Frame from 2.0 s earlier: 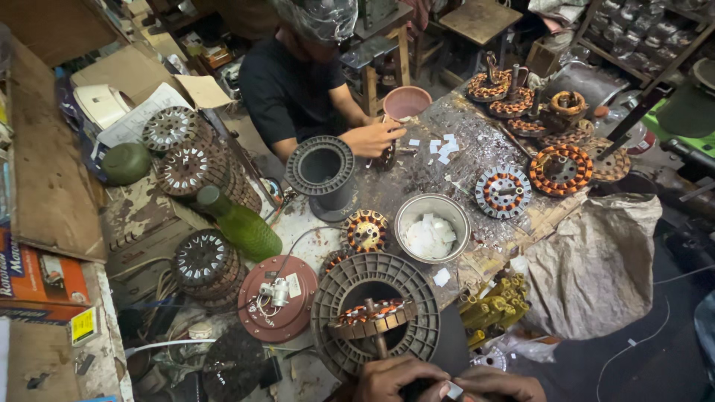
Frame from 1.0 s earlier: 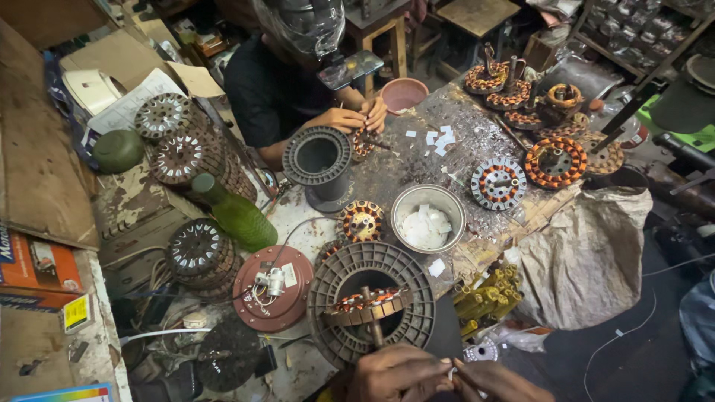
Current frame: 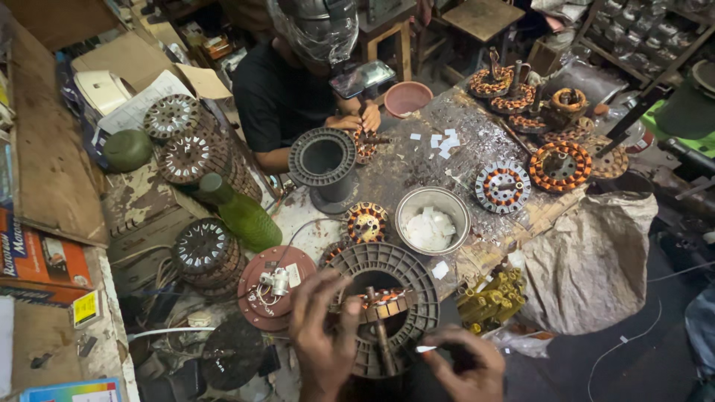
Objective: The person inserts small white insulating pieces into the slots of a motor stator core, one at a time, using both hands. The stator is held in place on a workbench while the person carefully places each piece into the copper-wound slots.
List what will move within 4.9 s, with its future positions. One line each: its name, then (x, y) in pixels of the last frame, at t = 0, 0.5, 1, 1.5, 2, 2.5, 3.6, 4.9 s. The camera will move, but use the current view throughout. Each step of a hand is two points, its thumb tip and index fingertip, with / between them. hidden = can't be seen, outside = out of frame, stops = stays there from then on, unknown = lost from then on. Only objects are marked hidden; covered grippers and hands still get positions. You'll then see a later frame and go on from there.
small white insulating piece: (426, 348) (417, 340) (416, 336) (414, 338) (414, 338) (413, 338) (411, 339) (418, 342)
left hand: (353, 299)/(345, 281) (382, 325)/(365, 292) (375, 319)/(364, 295) (375, 319)/(363, 295) (375, 320)/(365, 295) (377, 319)/(364, 295) (377, 320)/(365, 295) (380, 328)/(374, 302)
right hand: (427, 353)/(429, 338) (421, 345)/(424, 335) (421, 346)/(423, 335) (419, 346)/(422, 337) (417, 345)/(420, 335) (415, 345)/(418, 335) (414, 346)/(417, 334) (426, 344)/(433, 337)

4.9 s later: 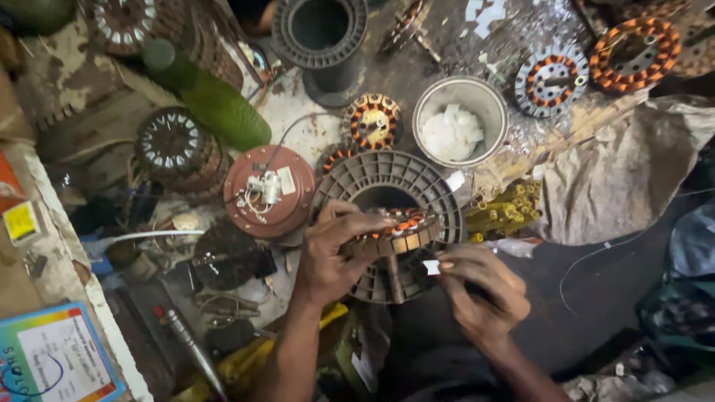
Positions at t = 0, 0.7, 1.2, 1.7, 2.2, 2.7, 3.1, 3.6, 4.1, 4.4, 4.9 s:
small white insulating piece: (431, 267) (411, 257) (401, 258) (398, 262) hidden hidden hidden (399, 264) (396, 262) (404, 257) (403, 258)
left hand: (389, 248)/(384, 221) (391, 252)/(397, 226) (378, 245)/(396, 228) (389, 264)/(388, 228) (390, 266)/(391, 227) (389, 269)/(391, 235) (390, 273)/(390, 234) (383, 270)/(391, 231) (383, 268)/(387, 228) (391, 261)/(386, 229) (391, 259)/(389, 224)
right hand: (439, 269)/(451, 264) (429, 259)/(425, 250) (410, 258)/(418, 256) (406, 267)/(416, 255) (407, 271)/(410, 253) (410, 272)/(408, 257) (400, 270)/(403, 257) (408, 281)/(402, 261) (419, 279)/(407, 262) (417, 254)/(412, 224) (433, 249)/(441, 242)

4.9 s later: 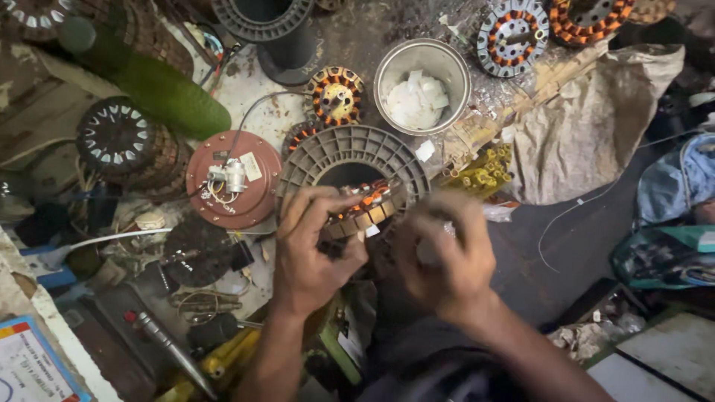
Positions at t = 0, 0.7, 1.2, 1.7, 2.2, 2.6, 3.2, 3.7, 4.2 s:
left hand: (358, 233)/(352, 196) (341, 228)/(350, 200) (347, 238)/(344, 195) (362, 229)/(340, 198) (366, 233)/(334, 198) (358, 234)/(329, 198) (347, 224)/(323, 194) (353, 231)/(334, 196) (350, 227)/(331, 202)
right hand: (402, 219)/(408, 212) (380, 263)/(361, 226) (389, 235)/(386, 216) (384, 222)/(382, 192) (375, 230)/(387, 211) (375, 227)/(390, 212) (377, 231)/(386, 214) (364, 231)/(371, 220) (432, 176)/(430, 140)

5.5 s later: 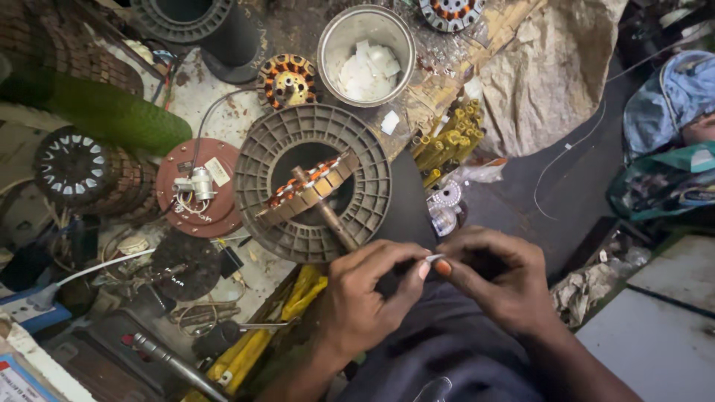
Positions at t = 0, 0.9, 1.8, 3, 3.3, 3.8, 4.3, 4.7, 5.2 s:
copper-wound stator with shaft: (309, 188) (309, 188) (309, 188) (320, 194) (316, 192) (321, 192) (331, 192) (321, 189) (320, 190)
small white insulating piece: (433, 258) (425, 261) (433, 254) hidden hidden hidden hidden (342, 206) (374, 193)
left hand: (424, 266)/(422, 253) (408, 270)/(409, 254) (368, 231)/(341, 205) (326, 213)/(309, 177) (323, 217)/(306, 179) (325, 204)/(306, 178) (316, 207)/(308, 175) (316, 199)/(289, 174) (315, 204)/(297, 180)
right hand: (446, 271)/(445, 254) (434, 264)/(429, 257) (438, 254)/(441, 241) (333, 192)/(337, 163) (337, 192)/(339, 168) (339, 194)/(341, 169) (351, 212)/(343, 203) (362, 206)/(358, 184) (377, 198)/(379, 181)

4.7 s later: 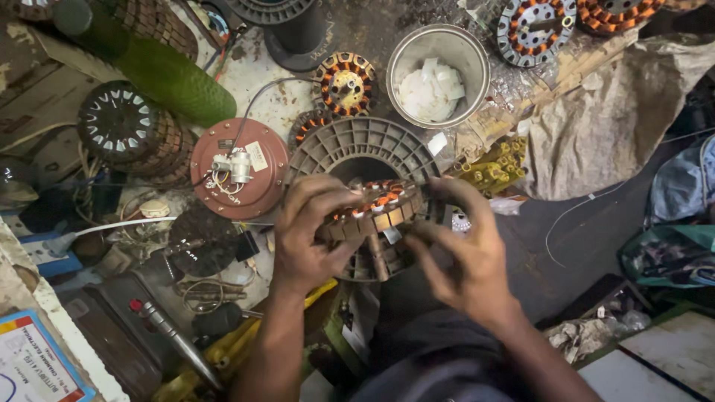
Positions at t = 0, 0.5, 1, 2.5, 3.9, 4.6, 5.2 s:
small white insulating piece: (392, 234) (430, 231) (414, 236) (385, 237) hidden hidden (385, 239)
left hand: (369, 222)/(353, 195) (366, 226)/(358, 202) (369, 226)/(364, 195) (369, 241)/(371, 203) (372, 255)/(371, 211) (364, 242)/(370, 204) (377, 241)/(363, 207)
right hand: (411, 238)/(416, 217) (430, 235)/(440, 221) (423, 239)/(430, 229) (397, 239)/(403, 235) (386, 248)/(388, 239) (393, 253)/(380, 234) (402, 234)/(404, 203)

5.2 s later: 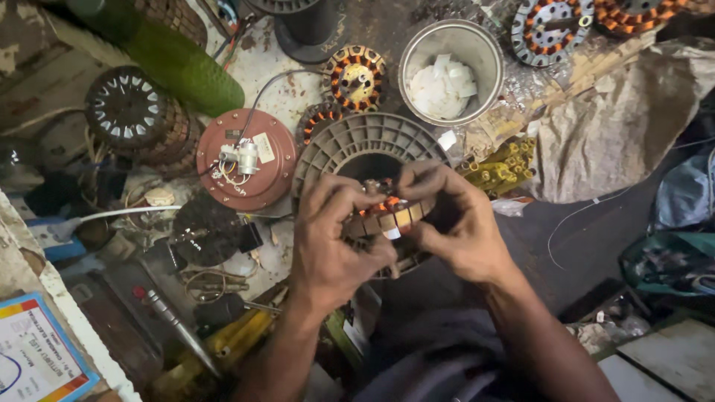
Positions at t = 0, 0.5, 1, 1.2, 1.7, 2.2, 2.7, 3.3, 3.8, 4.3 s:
left hand: (385, 234)/(372, 201) (386, 235)/(372, 192) (392, 235)/(371, 195) (391, 235)/(373, 197) (386, 235)/(372, 204) (357, 228)/(378, 193) (370, 218)/(366, 189) (358, 223)/(366, 195) stops
right hand: (408, 229)/(412, 198) (405, 235)/(415, 218) (404, 234)/(407, 218) (404, 232)/(407, 217) (403, 237)/(409, 220) (388, 240)/(387, 235) (394, 249)/(392, 241) (392, 237)/(391, 232) stops

